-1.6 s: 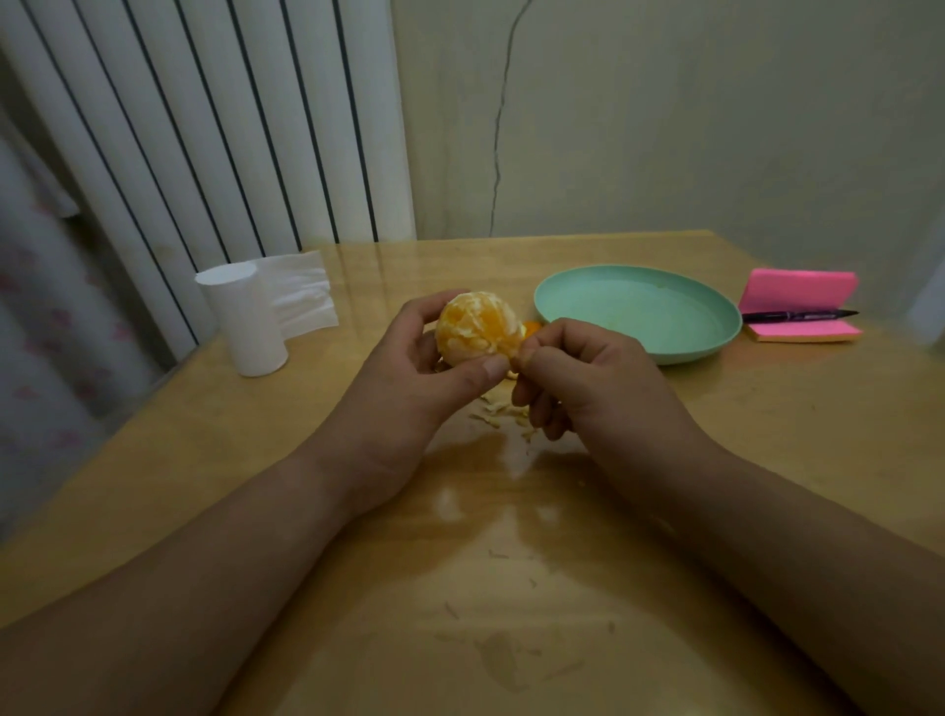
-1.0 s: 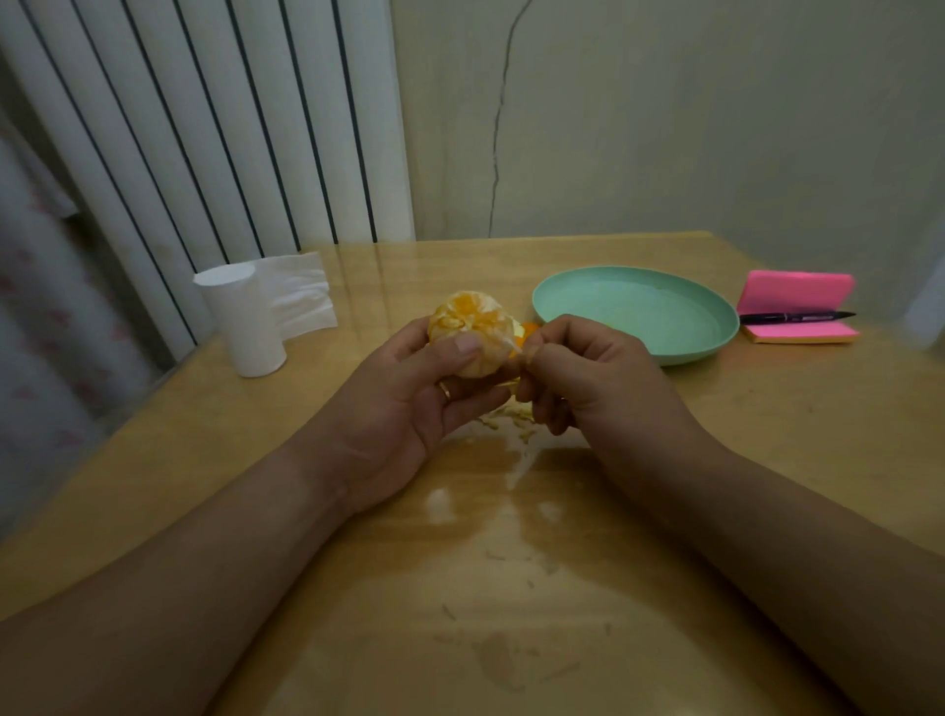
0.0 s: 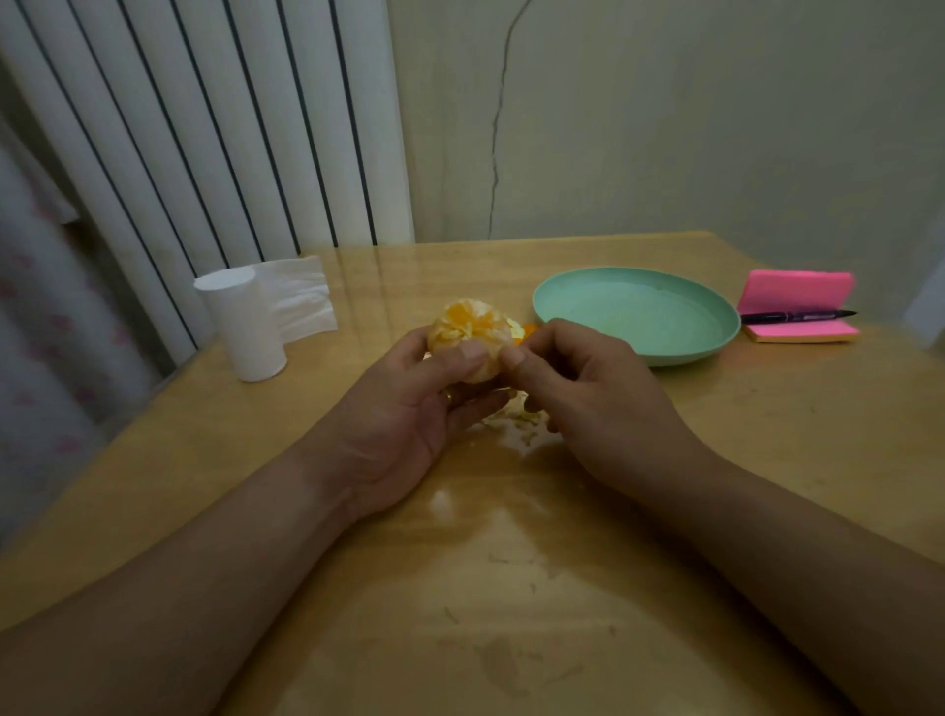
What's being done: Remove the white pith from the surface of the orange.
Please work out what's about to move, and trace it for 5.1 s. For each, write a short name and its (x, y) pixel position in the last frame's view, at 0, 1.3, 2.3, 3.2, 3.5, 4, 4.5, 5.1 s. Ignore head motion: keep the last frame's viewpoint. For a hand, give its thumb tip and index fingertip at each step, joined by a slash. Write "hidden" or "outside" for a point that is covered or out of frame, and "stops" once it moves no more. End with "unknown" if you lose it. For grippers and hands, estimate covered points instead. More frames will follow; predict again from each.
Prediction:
left hand: (480, 348)/(483, 333) (499, 380)/(477, 302) (496, 378)/(483, 338) (501, 371)/(493, 349) (505, 376)/(494, 353) (491, 373)/(492, 345) (478, 354)/(491, 339) (481, 370)/(491, 322)
right hand: (509, 347)/(514, 374) (515, 353)/(514, 344) (523, 357)/(518, 348) (525, 350)/(524, 346) (525, 355)/(533, 357) (540, 332)/(537, 352) (535, 340)/(532, 328) (515, 344)/(520, 335)

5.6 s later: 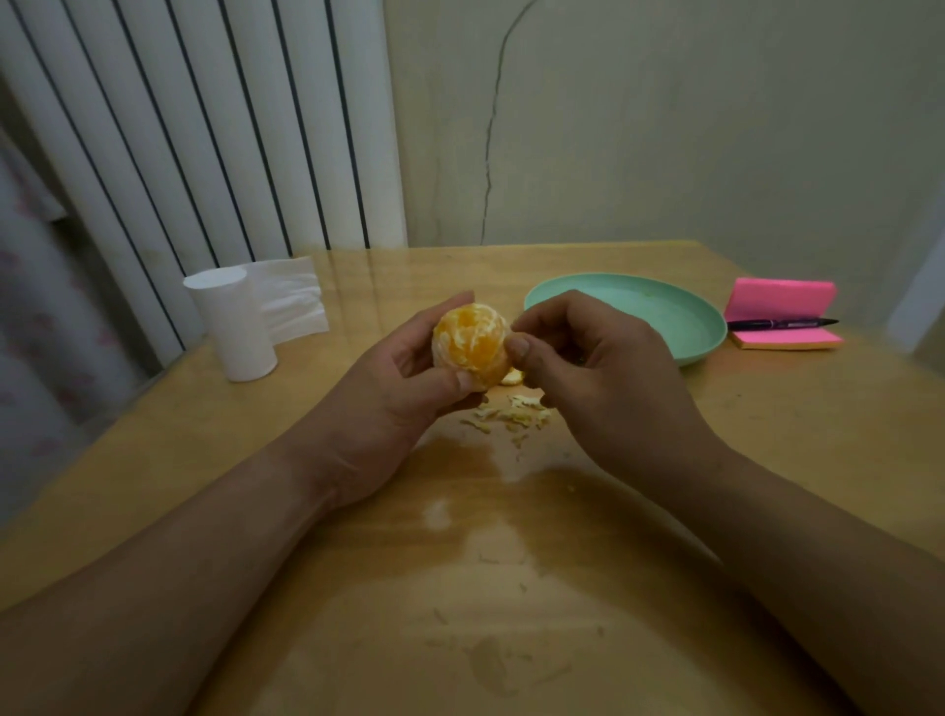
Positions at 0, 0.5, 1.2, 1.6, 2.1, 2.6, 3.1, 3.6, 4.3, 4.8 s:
peeled orange: (471, 345) (471, 361) (466, 358) (476, 368) (479, 371) (464, 364) (466, 356) (470, 365) (490, 362) (460, 352)
left hand: (473, 385)/(469, 306) (484, 384)/(476, 315) (483, 395)/(472, 301) (492, 405)/(485, 310) (495, 397)/(478, 327) (481, 382)/(467, 331) (493, 374)/(465, 315) (495, 405)/(483, 310) (465, 332)/(509, 357) (462, 355)/(476, 337)
right hand: (515, 341)/(517, 332) (516, 350)/(519, 332) (508, 368)/(513, 362) (515, 378)/(527, 374) (533, 348)/(538, 364) (526, 360)/(530, 367) (503, 361)/(509, 341) (485, 372)/(499, 339) (478, 415)/(488, 318) (517, 365)/(527, 378)

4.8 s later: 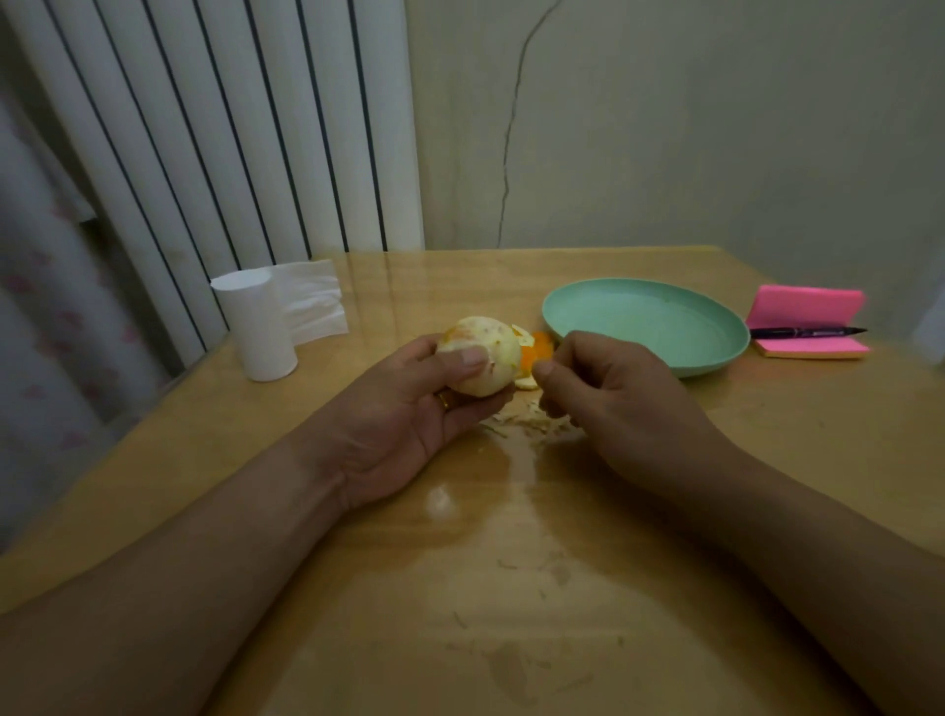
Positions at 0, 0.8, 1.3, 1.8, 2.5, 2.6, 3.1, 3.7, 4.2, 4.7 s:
peeled orange: (480, 356) (480, 378) (490, 375) (486, 359) (493, 358) (494, 357) (494, 349) (490, 357) (498, 355) (495, 349)
left hand: (483, 360)/(496, 342) (492, 357)/(500, 361) (500, 360)/(510, 359) (486, 348)/(491, 335) (508, 400)/(500, 313) (509, 401)/(501, 313) (512, 384)/(492, 305) (509, 402)/(491, 314) (520, 394)/(502, 320) (503, 378)/(495, 329)
right hand: (537, 370)/(546, 384) (517, 387)/(539, 393) (524, 383)/(555, 389) (536, 355)/(536, 391) (531, 384)/(518, 401) (532, 387)/(516, 402) (543, 366)/(527, 384) (536, 369)/(532, 388) (549, 368)/(549, 381) (552, 357)/(548, 372)

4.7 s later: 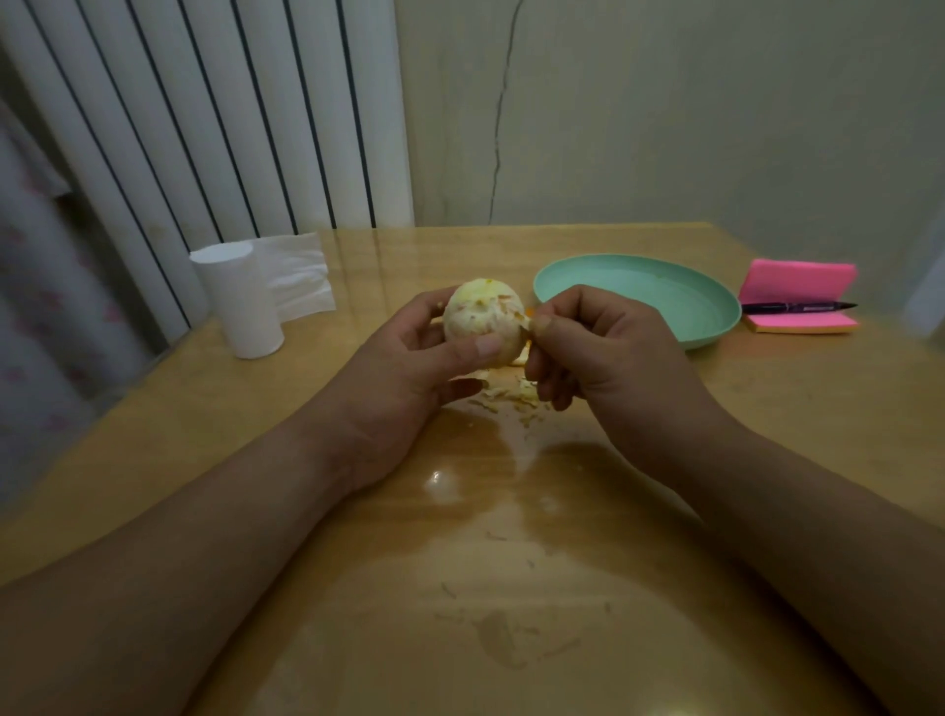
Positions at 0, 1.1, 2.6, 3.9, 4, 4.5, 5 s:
left hand: (493, 351)/(484, 302) (483, 360)/(464, 300) (506, 359)/(465, 285) (511, 365)/(471, 285) (516, 370)/(478, 291) (508, 363)/(489, 301) (496, 348)/(486, 304)
right hand: (543, 330)/(538, 345) (516, 345)/(526, 346) (514, 332)/(516, 354) (518, 330)/(518, 348) (520, 338)/(522, 356) (524, 332)/(534, 352) (540, 329)/(543, 349)

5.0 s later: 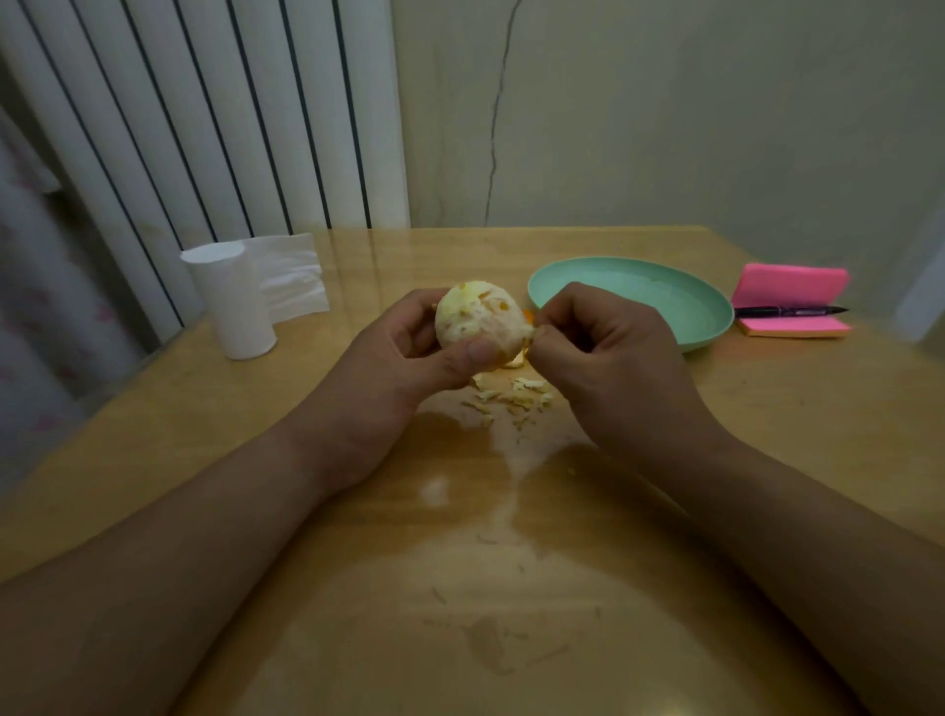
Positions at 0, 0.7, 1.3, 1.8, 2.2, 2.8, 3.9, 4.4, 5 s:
left hand: (488, 350)/(479, 306) (462, 326)/(472, 309) (487, 364)/(472, 299) (490, 361)/(477, 306) (476, 348)/(465, 304) (487, 365)/(472, 307) (495, 362)/(470, 297) (501, 370)/(481, 299) (486, 367)/(478, 300)
right hand: (532, 331)/(535, 352) (525, 342)/(523, 345) (514, 331)/(524, 329) (545, 333)/(537, 337) (524, 356)/(523, 347) (515, 336)/(520, 334) (519, 341)/(527, 336) (517, 347)/(538, 343) (526, 350)/(534, 352)

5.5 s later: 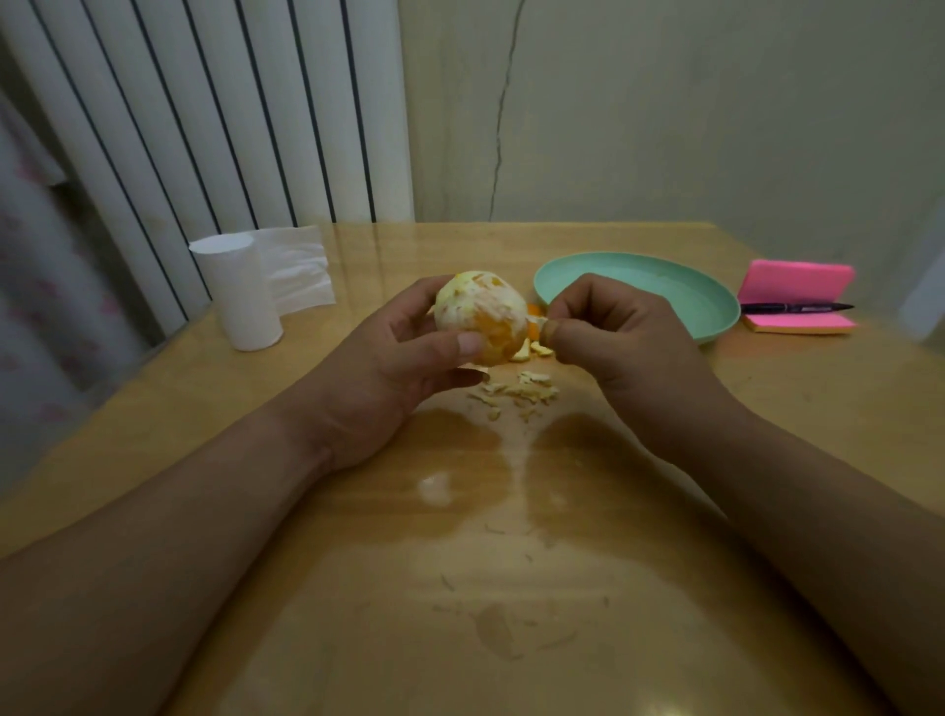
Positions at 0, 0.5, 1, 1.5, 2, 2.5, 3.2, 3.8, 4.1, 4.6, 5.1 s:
peeled orange: (481, 317) (474, 319) (479, 331) (473, 334) (485, 332) (476, 318) (475, 327) (478, 338) (481, 337) (487, 327) (473, 315)
left hand: (473, 347)/(485, 294) (469, 343)/(481, 296) (481, 359)/(486, 309) (482, 346)/(487, 311) (498, 353)/(499, 309) (466, 337)/(490, 293) (470, 352)/(489, 296) (486, 359)/(496, 310) (488, 357)/(500, 312) (490, 358)/(498, 299) (461, 341)/(487, 284)
right hand: (544, 333)/(549, 339) (534, 353)/(541, 358) (532, 343)/(531, 330) (525, 333)/(526, 330) (534, 328)/(543, 330) (536, 339)/(545, 337) (548, 328)/(546, 360) (525, 333)/(525, 329) (525, 330)/(530, 333) (531, 321)/(540, 320) (552, 313)/(540, 328)

